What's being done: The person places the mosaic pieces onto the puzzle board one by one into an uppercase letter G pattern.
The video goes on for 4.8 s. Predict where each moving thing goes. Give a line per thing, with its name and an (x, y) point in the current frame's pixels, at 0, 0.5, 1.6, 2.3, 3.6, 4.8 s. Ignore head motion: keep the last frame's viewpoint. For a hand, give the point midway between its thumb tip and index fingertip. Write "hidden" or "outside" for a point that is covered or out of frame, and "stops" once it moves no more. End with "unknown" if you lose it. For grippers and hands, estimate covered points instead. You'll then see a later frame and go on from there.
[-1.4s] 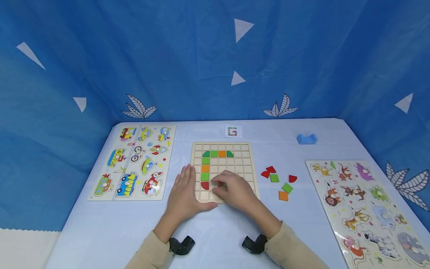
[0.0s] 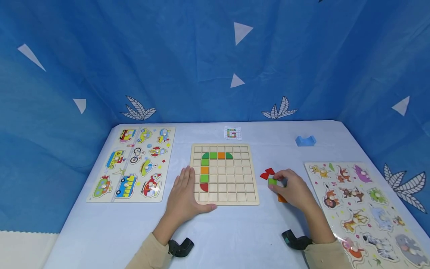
green square tile: (272, 182) (273, 182) (219, 185) (213, 185) stops
orange square tile: (282, 199) (282, 199) (282, 199) (282, 199) hidden (259, 184)
right hand: (272, 185) (272, 185) (216, 189) (210, 190) (262, 195) (258, 187)

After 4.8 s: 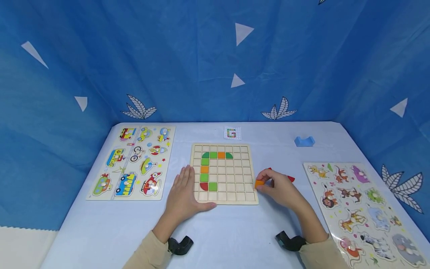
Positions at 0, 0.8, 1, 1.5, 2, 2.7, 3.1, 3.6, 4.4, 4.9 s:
orange square tile: (259, 183) (223, 184) stops
red quarter-circle tile: (270, 169) (270, 169) (270, 169) (270, 169) (270, 170) (264, 168) (263, 167) (260, 166) (233, 184) (231, 184)
right hand: (257, 187) (220, 189) (219, 190) (222, 192) (265, 171) (270, 170) (265, 168) (257, 169) (228, 190) (226, 191)

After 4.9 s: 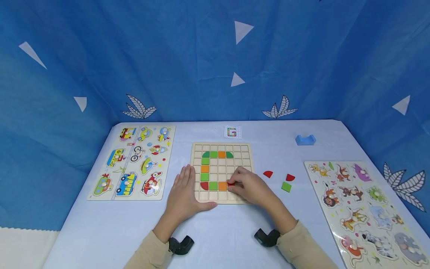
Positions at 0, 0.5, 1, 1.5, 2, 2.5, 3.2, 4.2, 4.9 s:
green square tile: (286, 187) (286, 187) (286, 187) (287, 187) (287, 187) (286, 189) (254, 177) (231, 178) (231, 178)
right hand: (227, 190) (226, 191) (229, 190) (266, 183) (288, 188) (287, 193) (253, 179) (229, 179) (261, 171)

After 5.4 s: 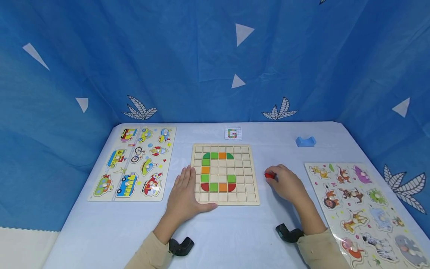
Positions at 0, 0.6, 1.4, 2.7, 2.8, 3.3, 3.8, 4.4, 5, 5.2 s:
red quarter-circle tile: (269, 176) (250, 172) (231, 168) stops
red quarter-circle tile: (290, 179) (290, 179) (290, 179) (290, 180) (290, 180) (278, 180) (275, 180) (270, 175) (232, 169) (226, 169)
right hand: (268, 178) (248, 176) (227, 172) (288, 180) (287, 180) (278, 182) (274, 183) (266, 179) (228, 173) (222, 173)

